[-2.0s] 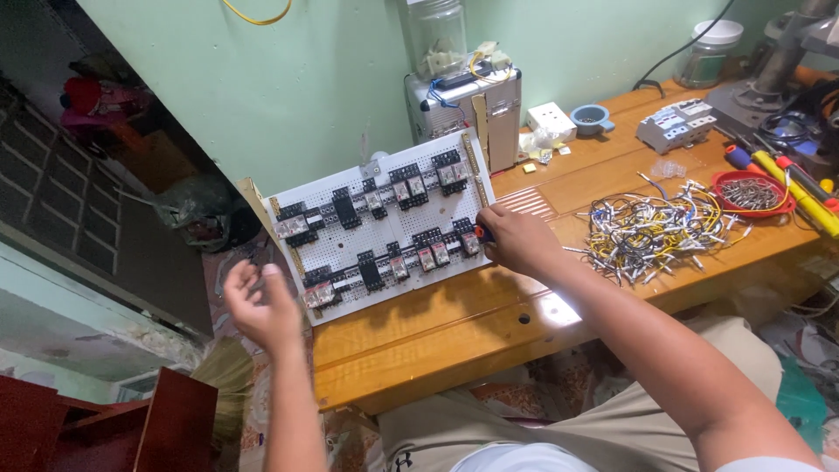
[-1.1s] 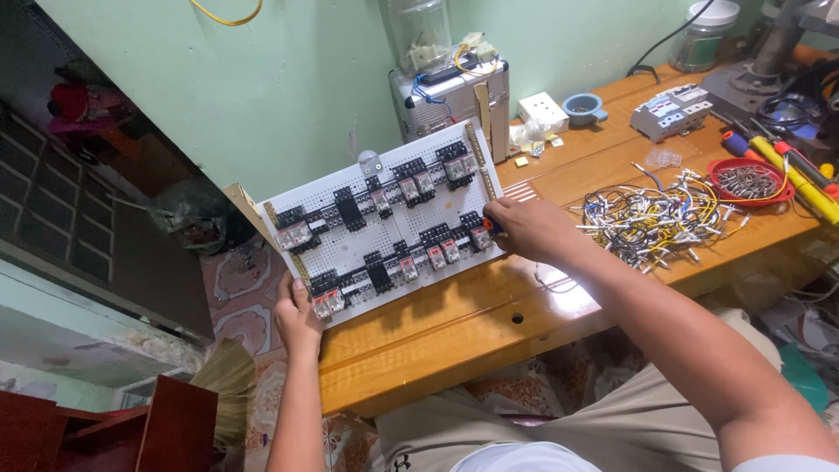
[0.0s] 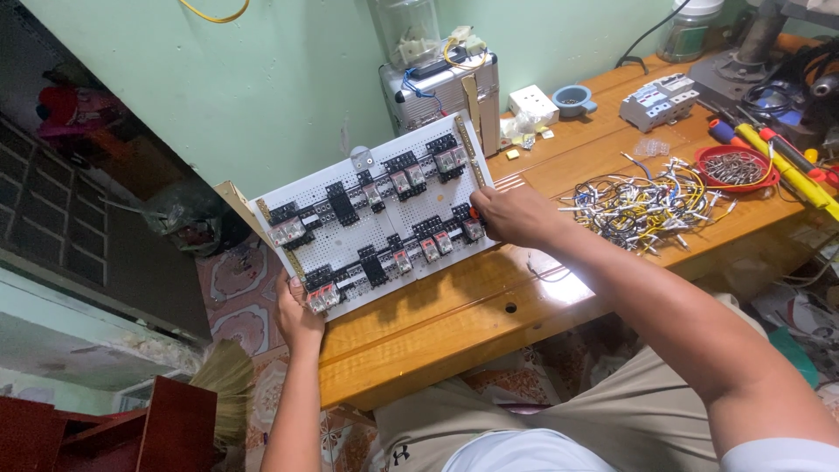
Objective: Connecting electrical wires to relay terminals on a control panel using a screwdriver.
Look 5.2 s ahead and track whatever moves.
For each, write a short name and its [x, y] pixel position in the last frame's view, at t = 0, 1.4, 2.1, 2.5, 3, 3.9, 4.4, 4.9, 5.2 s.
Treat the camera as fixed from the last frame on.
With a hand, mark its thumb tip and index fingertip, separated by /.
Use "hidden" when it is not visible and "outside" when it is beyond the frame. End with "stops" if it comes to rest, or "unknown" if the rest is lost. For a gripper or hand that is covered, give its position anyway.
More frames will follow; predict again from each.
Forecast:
orange and blue screwdriver: [476, 214] [614, 148] [556, 245] [518, 267] [511, 265] [499, 256] [502, 261] [509, 273] [506, 266]
left hand: [293, 281]/[290, 271] [290, 283]/[289, 283] [291, 284]/[290, 272] [292, 283]/[289, 273] [297, 270]/[296, 261] [473, 237]/[471, 206] stops
right hand: [496, 224]/[486, 207] [641, 159]/[613, 152] [553, 252]/[561, 228] [520, 277]/[525, 265] [510, 278]/[518, 264] [497, 267]/[499, 254] [498, 269]/[501, 256] [507, 285]/[514, 276] [503, 275]/[509, 267]

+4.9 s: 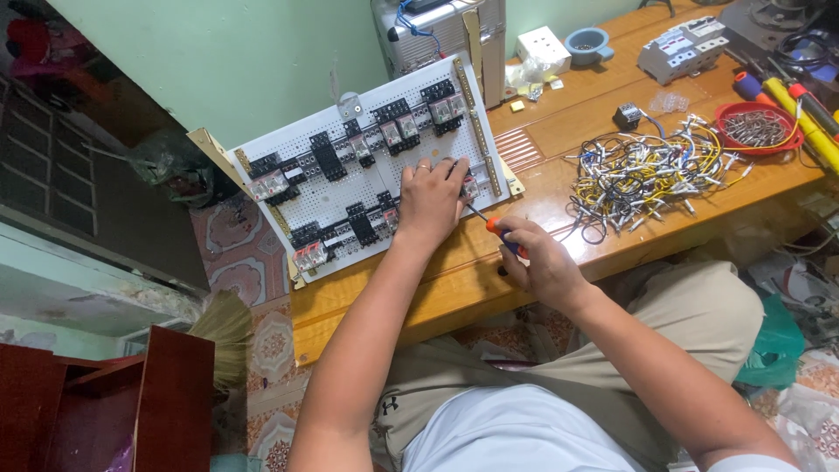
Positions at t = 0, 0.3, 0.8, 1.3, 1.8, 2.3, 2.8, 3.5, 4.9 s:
orange and blue screwdriver: [502, 232] [499, 225] [486, 205] [485, 181] hidden hidden hidden hidden [449, 247]
clear relay on black socket: [471, 186] [471, 186] [471, 186] [471, 186] [471, 178] [490, 139] [534, 112] [511, 125] [509, 124]
left hand: [464, 197]/[464, 161] [465, 197]/[464, 161] [462, 195]/[464, 160] [467, 194]/[460, 160] [468, 186]/[457, 157] [457, 219]/[451, 168] [432, 222]/[423, 179] [428, 222]/[423, 182] [410, 223]/[423, 181]
right hand: [499, 245]/[507, 235] [496, 234]/[501, 225] [478, 209]/[483, 197] [474, 191]/[483, 176] [479, 196]/[468, 164] [502, 145]/[497, 120] [535, 108]/[528, 92] [508, 110]/[505, 93] [457, 264]/[453, 267]

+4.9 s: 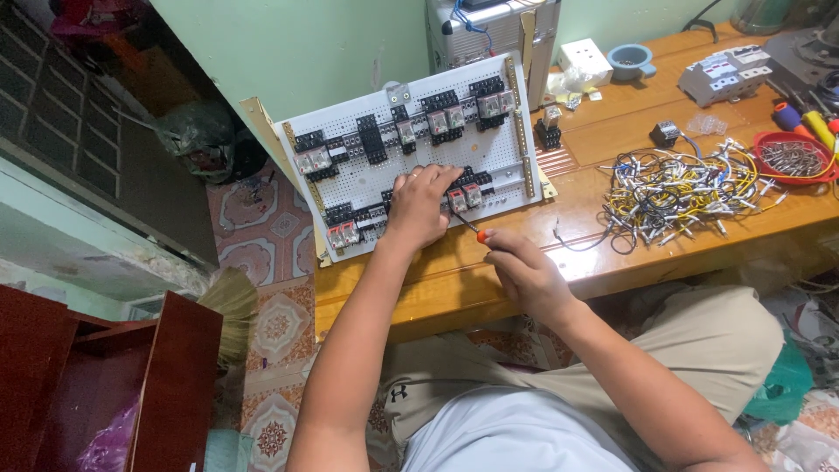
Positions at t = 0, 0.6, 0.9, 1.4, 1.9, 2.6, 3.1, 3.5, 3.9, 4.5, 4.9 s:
orange and blue screwdriver: [485, 237] [482, 224] [480, 218] [478, 207] [489, 204] [565, 159] [611, 132] [606, 123] [602, 115] [594, 102] [568, 223]
clear relay on black socket: [456, 198] [456, 198] [456, 198] [456, 198] [456, 198] [451, 181] [563, 125] [619, 113] [579, 117] [565, 118] [565, 118]
left hand: [441, 213]/[459, 173] [441, 214]/[460, 173] [444, 213]/[460, 172] [441, 216]/[455, 171] [450, 219]/[452, 166] [453, 209]/[441, 143] [458, 214]/[451, 154] [460, 216]/[457, 167] [461, 218]/[456, 169] [454, 215]/[456, 167] [448, 214]/[454, 169]
right hand: [491, 256]/[486, 257] [481, 228]/[479, 231] [480, 221]/[478, 222] [474, 211]/[471, 207] [476, 210]/[478, 193] [464, 190]/[455, 171] [580, 134]/[582, 107] [625, 114]/[622, 98] [592, 116]/[581, 101] [588, 117]/[576, 98] [551, 234]/[554, 214]

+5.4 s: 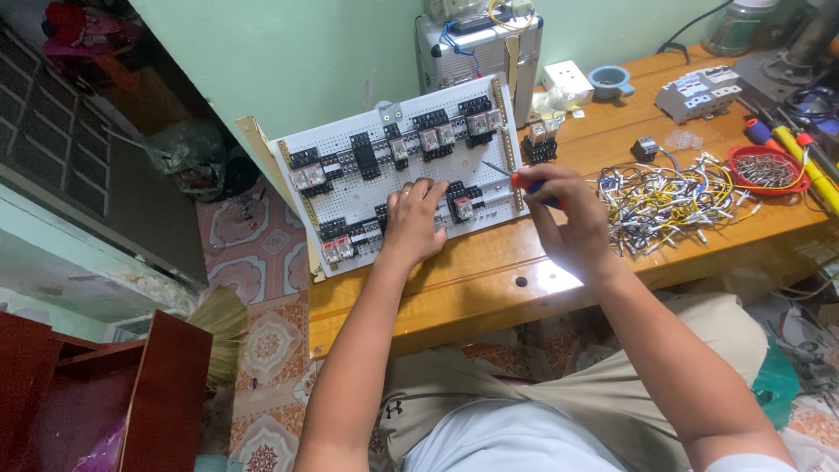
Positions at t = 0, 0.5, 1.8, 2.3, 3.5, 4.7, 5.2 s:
orange and blue screwdriver: [528, 185] [518, 166] [507, 142] [521, 101] hidden [577, 104] [461, 169]
clear relay on black socket: [490, 121] [490, 121] [490, 121] [490, 121] [501, 67] [564, 129] [564, 129]
left hand: [441, 231]/[444, 186] [442, 233]/[446, 187] [445, 233]/[445, 186] [447, 233]/[444, 184] [441, 231]/[443, 186] [444, 231]/[445, 186] [422, 157]/[431, 115]
right hand: [524, 192]/[533, 200] [515, 169]/[519, 177] [510, 148]/[509, 150] [512, 113]/[510, 101] [519, 70]/[515, 57] [571, 123]/[558, 91] [469, 187]/[467, 184]

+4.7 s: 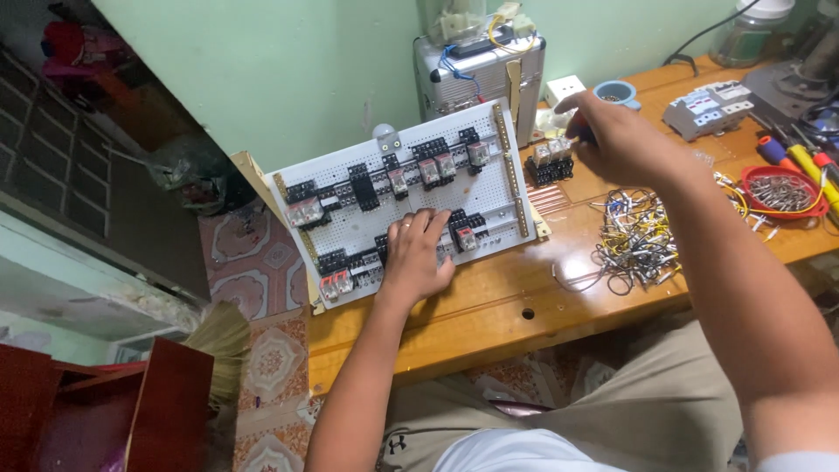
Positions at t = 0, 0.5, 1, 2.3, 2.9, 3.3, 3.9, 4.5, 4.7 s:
orange and blue screwdriver: [585, 131] [464, 207] [452, 206] [467, 155] hidden hidden hidden hidden hidden
clear relay on black socket: [427, 168] [427, 168] [427, 168] [430, 156] [429, 149] [430, 136] [596, 117] [590, 150] [586, 149]
left hand: [448, 261]/[448, 214] [424, 191]/[432, 149] [419, 191]/[426, 144] [433, 179]/[427, 135] [431, 168]/[418, 132] [434, 178]/[407, 98] [435, 184]/[413, 105] [438, 190]/[421, 107] [438, 193]/[419, 106]
right hand: [580, 150]/[565, 117] [474, 224]/[471, 223] [463, 225]/[460, 229] [459, 159]/[449, 146] [436, 168]/[430, 136] [442, 147]/[427, 127] [603, 110]/[598, 96] [591, 145]/[586, 131] [583, 145]/[578, 131]

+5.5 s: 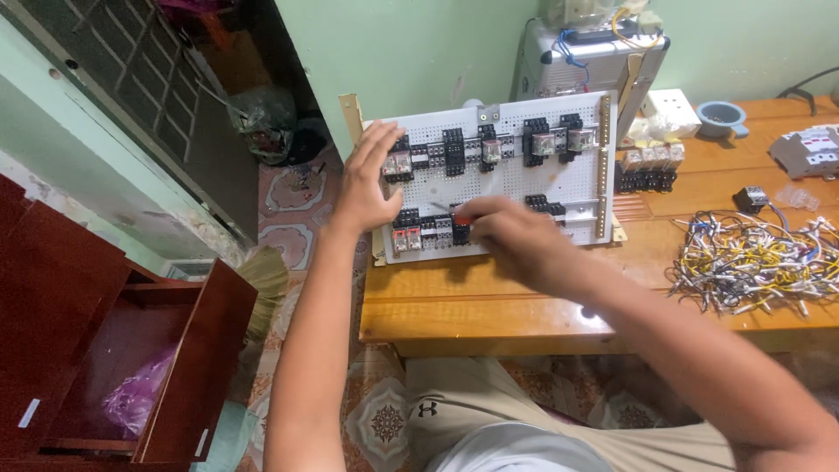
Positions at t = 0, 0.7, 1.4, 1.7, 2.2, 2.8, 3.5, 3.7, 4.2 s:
orange and blue screwdriver: [461, 218] [419, 197] [424, 192] [427, 190] [423, 192] hidden hidden hidden hidden
left hand: [397, 186]/[403, 127] [400, 187]/[401, 133] [403, 181]/[407, 142] [403, 179]/[408, 144] [398, 175]/[407, 143] [403, 176]/[409, 140] [401, 174]/[405, 134] [405, 170]/[398, 128] [406, 164]/[394, 109]
right hand: [476, 234]/[469, 232] [430, 223]/[426, 219] [413, 186]/[417, 186] [428, 199]/[429, 198] [429, 210]/[426, 211] [418, 184]/[420, 188] [403, 178]/[400, 182] [407, 161]/[404, 148] [412, 160]/[411, 142]

